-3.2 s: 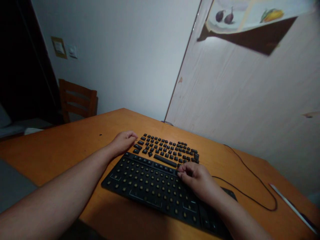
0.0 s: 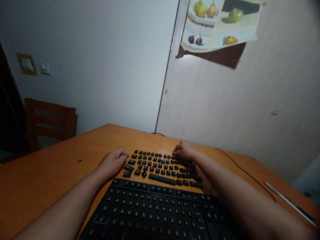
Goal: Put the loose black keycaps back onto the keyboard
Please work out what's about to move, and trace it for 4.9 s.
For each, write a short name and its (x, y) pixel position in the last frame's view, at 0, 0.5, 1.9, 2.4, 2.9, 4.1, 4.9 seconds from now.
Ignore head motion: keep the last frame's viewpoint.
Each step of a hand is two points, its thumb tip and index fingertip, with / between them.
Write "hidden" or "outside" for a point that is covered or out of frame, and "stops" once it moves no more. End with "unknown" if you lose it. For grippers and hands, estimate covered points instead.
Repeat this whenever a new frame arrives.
small black keycap: (174, 153) (175, 153) (185, 190) (185, 191) (185, 193) stops
small black keycap: (177, 156) (177, 156) (177, 156) (177, 156) (177, 156) (177, 153) (190, 179)
right hand: (175, 153)/(175, 152) (177, 152)/(176, 152) (188, 194)/(191, 199) (191, 194)/(189, 200) (196, 198)/(191, 204) (178, 154)/(178, 153) (193, 180)/(194, 183)

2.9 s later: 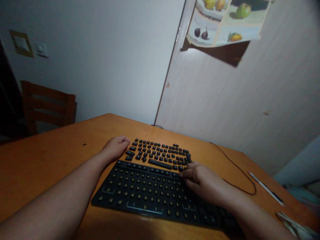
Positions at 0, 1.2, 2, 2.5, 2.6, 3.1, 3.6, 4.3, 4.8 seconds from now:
small black keycap: (174, 145) (174, 144) (185, 164) (184, 174) stops
right hand: (189, 179)/(184, 184) (175, 145)/(175, 144) (187, 165)/(188, 168) (187, 177)/(189, 181) (188, 177)/(189, 180) (187, 178)/(187, 181) (188, 179)/(188, 184) (187, 188)/(185, 191) (189, 179)/(187, 182)

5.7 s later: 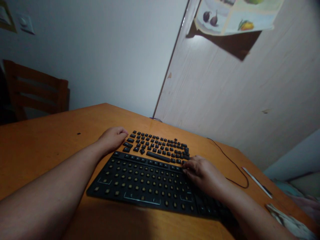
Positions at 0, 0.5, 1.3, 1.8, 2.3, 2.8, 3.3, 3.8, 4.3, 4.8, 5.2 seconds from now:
right hand: (187, 172)/(184, 172) (186, 171)/(182, 173) (188, 180)/(182, 173) (191, 176)/(185, 179) (187, 168)/(183, 171) (188, 171)/(184, 176) (187, 172)/(183, 173) (186, 172)/(184, 172) (187, 171)/(185, 169) (188, 173)/(183, 174) (187, 173)/(186, 177)

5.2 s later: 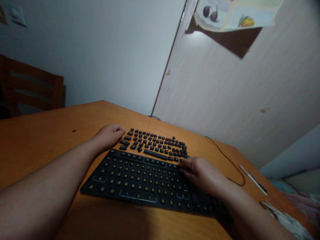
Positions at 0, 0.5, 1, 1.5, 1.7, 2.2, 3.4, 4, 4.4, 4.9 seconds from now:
left hand: (125, 133)/(125, 136) (125, 134)/(125, 136) (125, 133)/(125, 136) (124, 134)/(125, 135) (124, 134)/(125, 136) (124, 134)/(125, 136) (125, 134)/(124, 136) (122, 133)/(123, 135) (123, 135)/(122, 135) (174, 155)/(175, 156)
right hand: (185, 171)/(183, 175) (186, 174)/(184, 176) (186, 174)/(181, 170) (183, 169)/(184, 175) (183, 169)/(183, 172) (183, 168)/(184, 173) (188, 180)/(179, 166) (185, 174)/(178, 169) (183, 173)/(182, 176) (183, 168)/(179, 171)

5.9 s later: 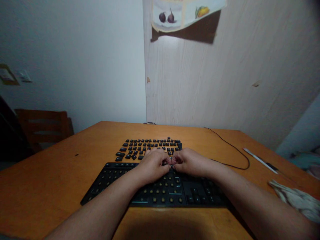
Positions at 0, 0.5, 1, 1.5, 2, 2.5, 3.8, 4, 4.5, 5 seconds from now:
left hand: (169, 166)/(169, 166) (167, 162)/(168, 163) (169, 164)/(170, 164) (168, 164)/(170, 165) (168, 164)/(170, 165) (170, 165)/(169, 167) (170, 165)/(169, 165) (170, 165)/(169, 165) (170, 165)/(168, 168) (163, 156)/(165, 158)

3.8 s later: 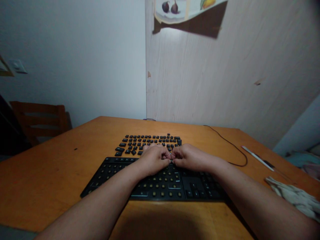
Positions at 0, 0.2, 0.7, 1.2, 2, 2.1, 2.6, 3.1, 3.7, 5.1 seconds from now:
small black keycap: (169, 135) (169, 135) (169, 135) (169, 135) (169, 135) (169, 135) (169, 135) (168, 135) (174, 142) (174, 156)
left hand: (169, 161)/(169, 161) (170, 160)/(169, 161) (170, 161)/(168, 163) (163, 151)/(164, 153) (162, 155)/(163, 159) (163, 155)/(162, 160) (161, 155)/(162, 160) (161, 156)/(162, 161) (162, 155)/(163, 160) (174, 157)/(179, 153)
right hand: (177, 162)/(177, 163) (177, 162)/(176, 163) (176, 162)/(175, 163) (182, 160)/(177, 164) (183, 161)/(180, 166) (182, 152)/(181, 156) (174, 134)/(173, 134) (169, 137)/(170, 136) (176, 145)/(176, 145) (177, 156)/(177, 158)

